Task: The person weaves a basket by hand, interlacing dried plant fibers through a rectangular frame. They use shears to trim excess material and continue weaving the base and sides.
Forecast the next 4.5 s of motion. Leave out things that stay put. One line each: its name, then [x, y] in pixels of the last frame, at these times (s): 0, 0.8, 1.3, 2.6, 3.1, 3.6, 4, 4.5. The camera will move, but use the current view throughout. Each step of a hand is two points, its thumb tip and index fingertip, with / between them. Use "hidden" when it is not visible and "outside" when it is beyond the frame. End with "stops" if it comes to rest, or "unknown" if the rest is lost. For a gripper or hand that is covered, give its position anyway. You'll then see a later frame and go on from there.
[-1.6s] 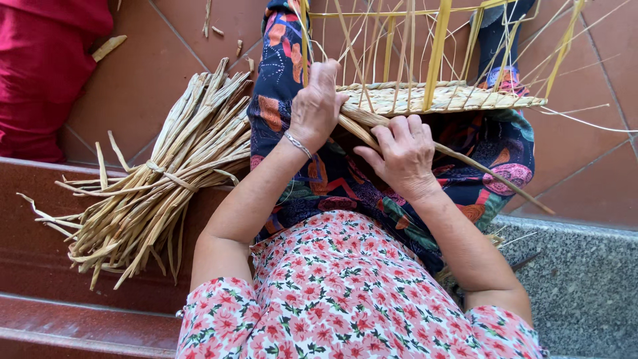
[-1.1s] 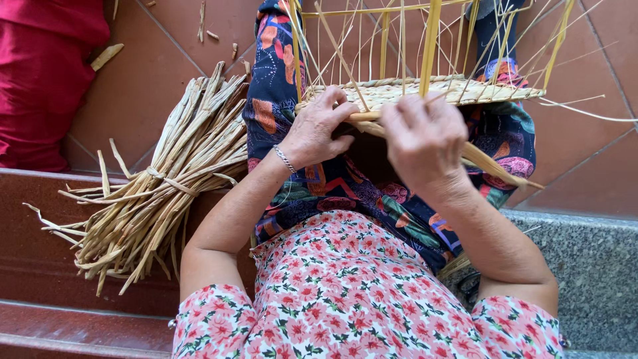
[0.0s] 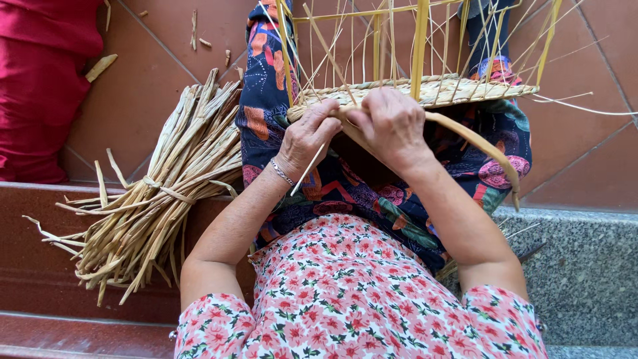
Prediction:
left hand: [338, 126]/[335, 121] [341, 96]/[332, 78] [342, 128]/[362, 107] [353, 121]/[353, 99] [352, 112]/[351, 109] [355, 99]/[347, 69] [351, 118]/[368, 100] [370, 123]/[372, 105]
right hand: [350, 112]/[368, 106] [365, 151]/[376, 144] [376, 156]/[374, 141] [429, 112]/[435, 111] [366, 104]/[388, 104] [385, 146]/[398, 124] [415, 135]/[426, 128] [419, 116]/[431, 111]

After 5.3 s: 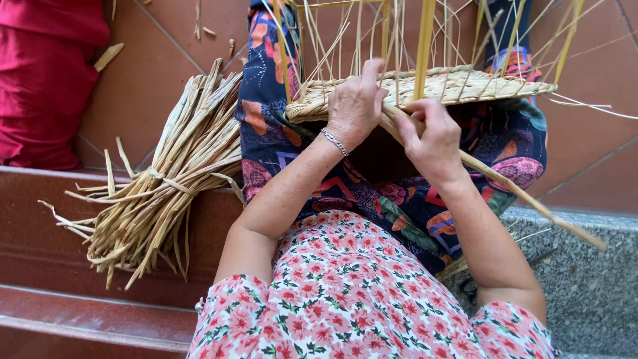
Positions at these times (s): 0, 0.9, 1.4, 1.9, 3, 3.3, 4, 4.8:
partly woven basket on yellow rectangular frame: [419, 58] [410, 60] [403, 58] [403, 57] [390, 54] [392, 54] [398, 52] [399, 62]
left hand: [383, 90]/[375, 68] [386, 125]/[389, 99] [378, 105]/[376, 102] [380, 89]/[371, 55] [390, 91]/[385, 86] [387, 113]/[387, 75] [377, 111]/[390, 93] [272, 106]/[260, 100]
right hand: [393, 121]/[407, 115] [443, 111]/[457, 115] [390, 96]/[411, 94] [409, 137]/[424, 120] [399, 64]/[394, 38] [407, 61]/[409, 52] [411, 120]/[418, 116] [444, 93]/[430, 100]

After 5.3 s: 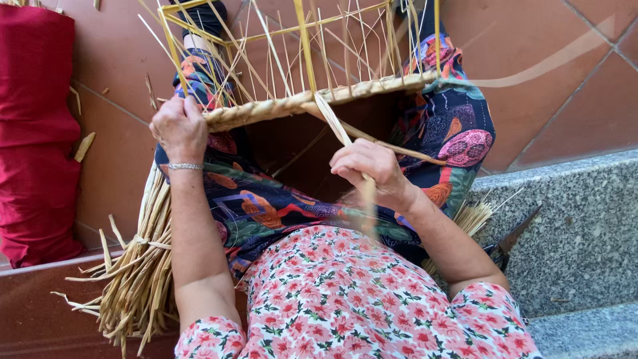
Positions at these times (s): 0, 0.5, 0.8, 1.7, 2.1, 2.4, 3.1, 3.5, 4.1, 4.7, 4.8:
partly woven basket on yellow rectangular frame: [309, 62] [303, 61] [291, 62] [293, 70] [298, 66] [299, 66] [294, 64] [302, 70] [288, 59] [264, 77] [266, 76]
left hand: [188, 98]/[188, 112] [201, 102]/[188, 91] [301, 95]/[310, 73] [318, 119]/[316, 113] [326, 80]/[316, 62] [321, 86]/[331, 65] [344, 119]/[340, 101] [336, 117]/[336, 112] [320, 65]/[318, 49] [314, 60]/[300, 46] [314, 60]/[305, 46]
right hand: [343, 165]/[342, 165] [405, 130]/[394, 120] [380, 140]/[388, 129] [336, 100]/[354, 96] [346, 111]/[357, 103] [367, 129]/[372, 115] [390, 113]/[397, 113] [350, 99]/[374, 96] [341, 110]/[347, 101] [322, 45]/[321, 43] [328, 49]/[327, 46]

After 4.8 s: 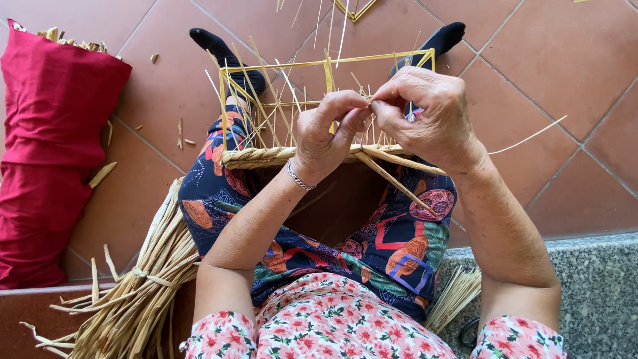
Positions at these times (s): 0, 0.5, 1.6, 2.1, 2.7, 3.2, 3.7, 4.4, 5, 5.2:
partly woven basket on yellow rectangular frame: [329, 115] [331, 115] [334, 114] [334, 116] [339, 105] [359, 121] [358, 123] [354, 117] [333, 113] [329, 114]
black-handled shears: [473, 331] [473, 331] [473, 331] [473, 331] [473, 331] [473, 331] [473, 331] [502, 290] [396, 222] [388, 225]
left hand: [363, 110]/[360, 99] [375, 111]/[368, 105] [384, 116]/[377, 108] [386, 113]/[385, 107] [262, 101]/[261, 101] [375, 153]/[376, 140] [357, 124]/[354, 118] [358, 138]/[358, 134] [357, 124]/[355, 116] [352, 118]/[352, 112]
right hand: [380, 101]/[380, 98] [385, 104]/[383, 106] [393, 106]/[390, 111] [396, 102]/[391, 108] [481, 89]/[475, 94] [502, 152]/[495, 153] [533, 300]/[536, 305] [503, 288]/[507, 276] [396, 226]/[401, 204] [391, 232]/[396, 211]

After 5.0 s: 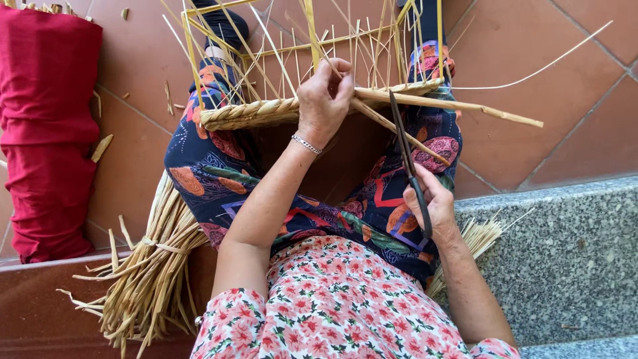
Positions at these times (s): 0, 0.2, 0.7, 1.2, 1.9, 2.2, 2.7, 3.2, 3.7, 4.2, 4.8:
partly woven basket on yellow rectangular frame: [317, 65] [317, 63] [322, 63] [323, 63] [325, 65] [330, 67] [330, 67] [331, 67] [322, 66] [316, 67] [318, 62]
black-handled shears: [411, 175] [402, 178] [394, 169] [382, 169] [375, 188] [449, 190] [487, 199] [563, 276] [574, 261] stops
left hand: [351, 74]/[347, 65] [347, 64]/[347, 57] [352, 74]/[346, 68] [348, 101]/[341, 103] [331, 75]/[330, 78] [370, 166]/[369, 160] [430, 231]/[429, 213] [356, 91]/[356, 78] [357, 77]/[347, 34] [369, 77]/[366, 78] [363, 112]/[374, 82]
right hand: [404, 191]/[411, 164] [399, 198]/[405, 172] [403, 186]/[384, 163] [408, 174]/[368, 167] [378, 204]/[365, 187] [406, 212]/[424, 181] [452, 205]/[471, 190] [542, 277]/[562, 281] [500, 199]/[512, 195] [394, 112]/[385, 95] [403, 109]/[402, 92]

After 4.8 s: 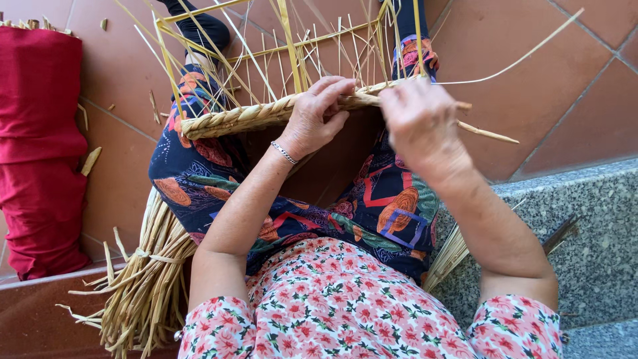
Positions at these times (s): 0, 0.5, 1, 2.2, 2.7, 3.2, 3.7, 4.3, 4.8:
partly woven basket on yellow rectangular frame: [297, 66] [297, 66] [300, 68] [282, 66] [317, 64] [325, 58] stops
tied bundle of thick dried fibers: [155, 259] [155, 259] [155, 259] [155, 259] [155, 259] [136, 246] [119, 301] [143, 289] [176, 230]
long single dried fiber strand: hidden hidden hidden hidden hidden [160, 147] [211, 182] [217, 179] [515, 99]
left hand: [344, 114]/[353, 83] [356, 105]/[352, 90] [354, 79]/[344, 75] [294, 118]/[280, 84] [87, 187]/[78, 186] [148, 172]/[147, 173] [187, 212]/[179, 205] [187, 232]/[165, 225] [183, 194]/[144, 176]
right hand: [382, 108]/[381, 91] [386, 91]/[391, 88] [370, 97]/[388, 99] [377, 67]/[376, 58] [396, 44]/[401, 32] [474, 30]/[470, 33] [229, 184]/[216, 159] [262, 119]/[253, 117] outside

